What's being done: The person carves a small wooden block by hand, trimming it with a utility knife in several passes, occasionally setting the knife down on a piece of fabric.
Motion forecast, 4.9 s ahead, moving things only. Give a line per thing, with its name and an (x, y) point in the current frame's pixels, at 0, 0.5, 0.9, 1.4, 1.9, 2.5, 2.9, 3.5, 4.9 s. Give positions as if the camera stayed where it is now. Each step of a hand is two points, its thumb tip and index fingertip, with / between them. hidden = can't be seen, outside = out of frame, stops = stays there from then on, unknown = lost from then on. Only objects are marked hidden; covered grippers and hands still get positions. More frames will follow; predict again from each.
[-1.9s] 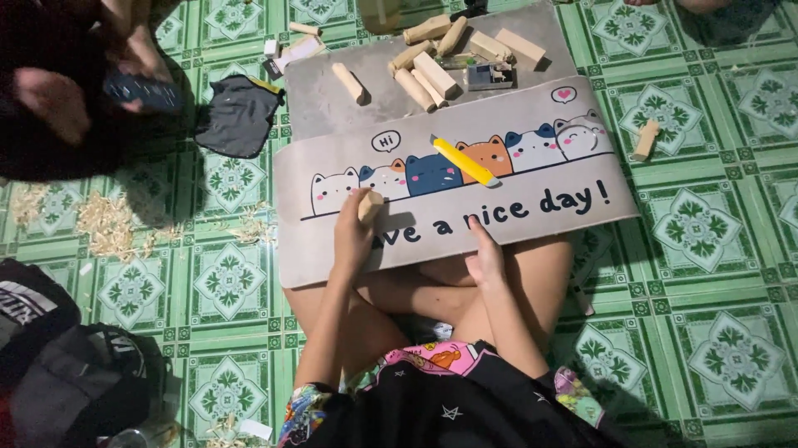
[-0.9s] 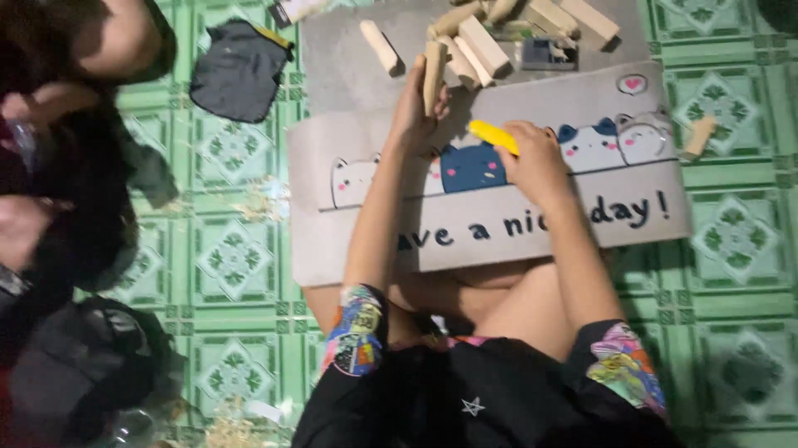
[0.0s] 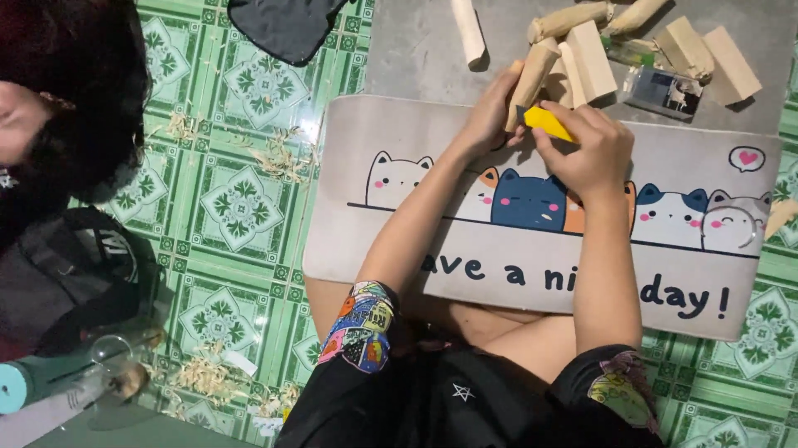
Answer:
partly carved wooden block: (531, 82) (534, 75) (536, 68) (542, 73) (547, 67) (560, 88) (547, 77) (540, 74) (527, 105)
yellow utility knife: (550, 124) (551, 124) (549, 119) (558, 123) (561, 120) (628, 87) (571, 120) (557, 113) (585, 97)
left hand: (514, 68)/(536, 69) (516, 65)/(544, 68) (516, 64)/(546, 73) (521, 62)/(556, 76) (525, 59)/(559, 55) (536, 72)/(565, 81) (527, 63)/(562, 77) (520, 66)/(549, 59) (504, 93)/(531, 101)
right hand: (540, 127)/(543, 102) (539, 129)/(542, 105) (536, 124)/(542, 100) (543, 123)/(550, 101) (545, 118)/(555, 97) (605, 84)/(618, 77) (555, 120)/(564, 97) (545, 113)/(555, 91) (560, 104)/(571, 81)

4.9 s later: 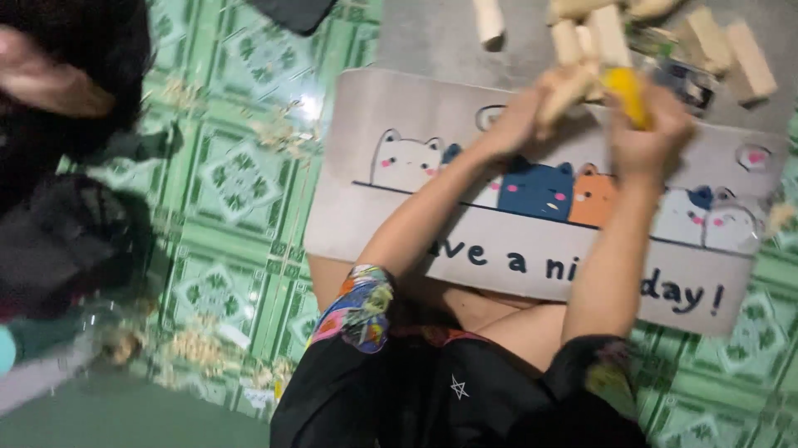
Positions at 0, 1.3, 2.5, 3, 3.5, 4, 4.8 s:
partly carved wooden block: (565, 96) (583, 74) (591, 78) (569, 100) (555, 112) (549, 109) (552, 116)
yellow utility knife: (628, 96) (612, 119) (601, 121) (596, 131) (606, 125) (567, 142) (574, 143)
left hand: (545, 80)/(569, 93) (565, 56)/(598, 53) (570, 65)/(601, 50) (551, 82)/(581, 92) (543, 94)/(567, 82) (537, 95)/(555, 91) (542, 111)/(555, 105)
right hand: (601, 99)/(618, 76) (589, 107)/(611, 90) (580, 110)/(600, 95) (584, 127)/(600, 110) (583, 119)/(601, 103) (549, 139)/(565, 124) (581, 131)/(601, 123)

